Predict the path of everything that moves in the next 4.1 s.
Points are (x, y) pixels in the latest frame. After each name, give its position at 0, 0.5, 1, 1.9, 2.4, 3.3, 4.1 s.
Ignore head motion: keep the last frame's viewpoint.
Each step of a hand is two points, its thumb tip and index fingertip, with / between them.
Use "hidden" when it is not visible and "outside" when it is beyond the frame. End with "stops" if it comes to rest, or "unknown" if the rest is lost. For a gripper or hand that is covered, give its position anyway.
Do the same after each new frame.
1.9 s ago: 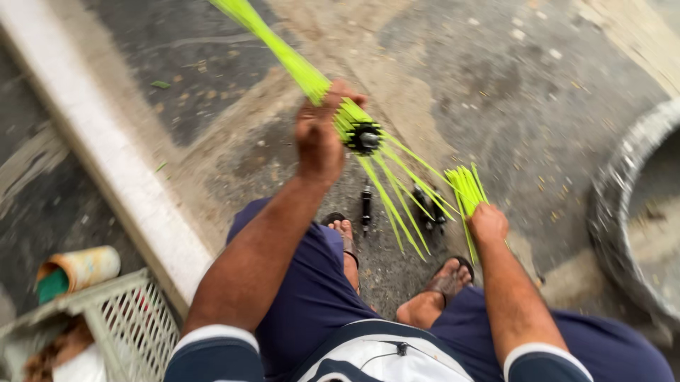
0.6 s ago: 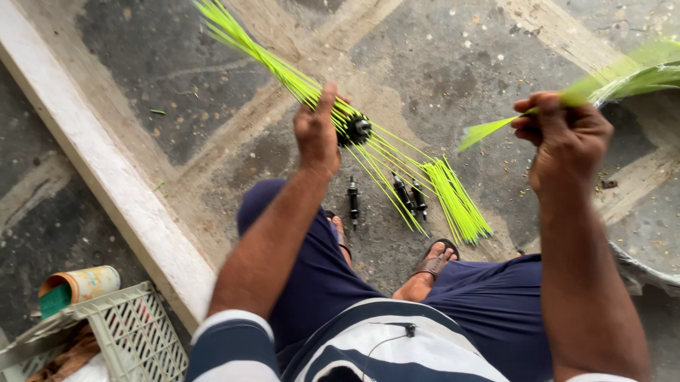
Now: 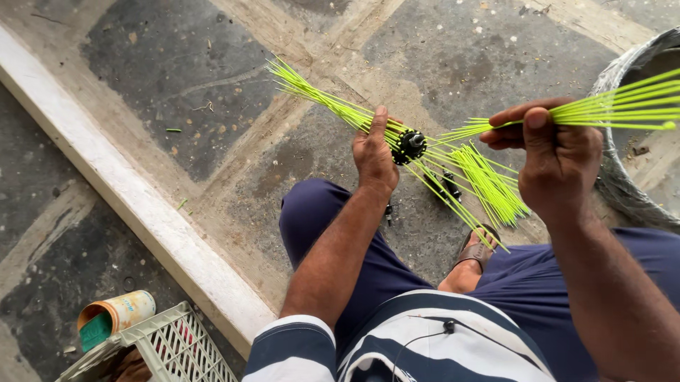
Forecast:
black bicycle hub with neon green spokes: (409, 145) (404, 143) (398, 144) (395, 145) (396, 145) (398, 139) (402, 134)
small bunch of neon green spokes: (558, 115) (513, 110) (500, 100) (499, 102) (484, 95) (524, 99) (488, 128)
left hand: (380, 110)/(385, 118) (372, 111)/(380, 119) (367, 108)/(376, 117) (364, 108)/(375, 117) (366, 109)/(377, 118) (363, 107)/(371, 113) (363, 106)/(374, 111)
right hand: (536, 113)/(514, 122) (481, 104)/(470, 118) (468, 99)/(459, 110) (464, 98)/(454, 111) (451, 95)/(444, 113) (518, 103)/(501, 111) (448, 124)/(448, 133)

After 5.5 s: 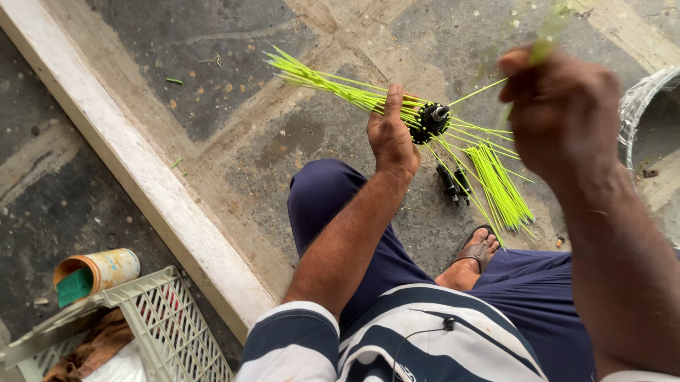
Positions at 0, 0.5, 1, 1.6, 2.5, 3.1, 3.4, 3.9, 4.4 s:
black bicycle hub with neon green spokes: (430, 121) (426, 118) (417, 123) (421, 116) (410, 121) (397, 133) (400, 132) (405, 121) (419, 116)
small bunch of neon green spokes: (531, 62) (585, 95) (458, 67) (587, 121) hidden hidden hidden hidden hidden
left hand: (392, 89)/(401, 97) (387, 88)/(396, 97) (381, 90)/(391, 97) (381, 87)/(390, 93) (371, 92)/(382, 96) (359, 106)/(367, 110) (362, 105)/(370, 109) (371, 94)/(378, 97) (385, 87)/(393, 94)
right hand: (505, 75)/(516, 94) (562, 82)/(535, 93) (440, 85)/(467, 113) (550, 114)/(540, 110) (454, 134)/(463, 111) (479, 173)/(484, 171) (486, 168)/(484, 172) (567, 114)/(567, 112) (569, 133)/(592, 108)

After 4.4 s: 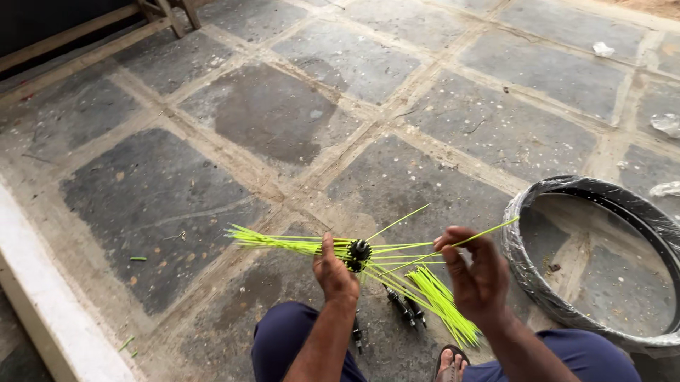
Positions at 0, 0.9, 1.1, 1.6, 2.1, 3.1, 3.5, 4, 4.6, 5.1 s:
black bicycle hub with neon green spokes: (357, 254) (372, 249) (371, 249) (368, 250) (381, 271) (397, 272) (410, 276) (371, 285) (351, 261) (353, 257)
single neon green spoke: (452, 246) (440, 250) (431, 247) hidden hidden hidden hidden hidden hidden hidden
left hand: (325, 236)/(333, 240) (335, 232)/(344, 234) (335, 233)/(343, 236) (333, 233)/(340, 235) (379, 240)/(383, 239) (398, 237)/(401, 247) (419, 241)/(418, 249) (375, 255)/(378, 256) (334, 227)/(341, 242) (327, 220)/(336, 236)
right hand: (447, 249)/(453, 231) (418, 256)/(432, 245) (407, 252)/(419, 241) (396, 263)/(397, 247) (428, 249)/(433, 244) (421, 248)/(409, 251) (422, 260)/(423, 261) (463, 204)/(462, 204) (385, 246)/(371, 247) (407, 234)/(400, 239)

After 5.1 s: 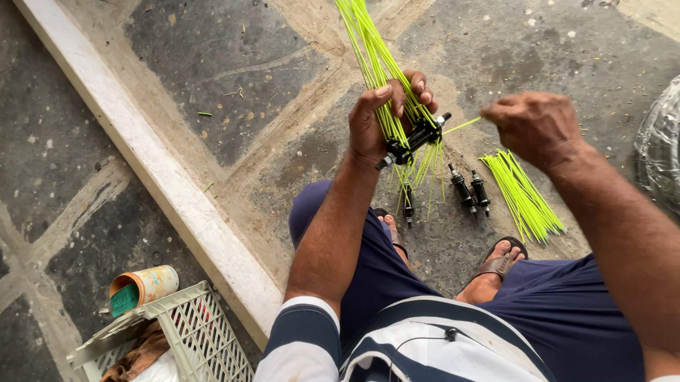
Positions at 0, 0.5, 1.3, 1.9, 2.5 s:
black bicycle hub with neon green spokes: (413, 140) (456, 158) (594, 297) (665, 368) (665, 368)
left hand: (385, 89)/(395, 112) (482, 143)/(472, 143) (461, 152)/(461, 143) (472, 170)/(470, 161) (480, 185)/(479, 172)
right hand: (496, 110)/(485, 115) (478, 81)/(479, 67) unknown

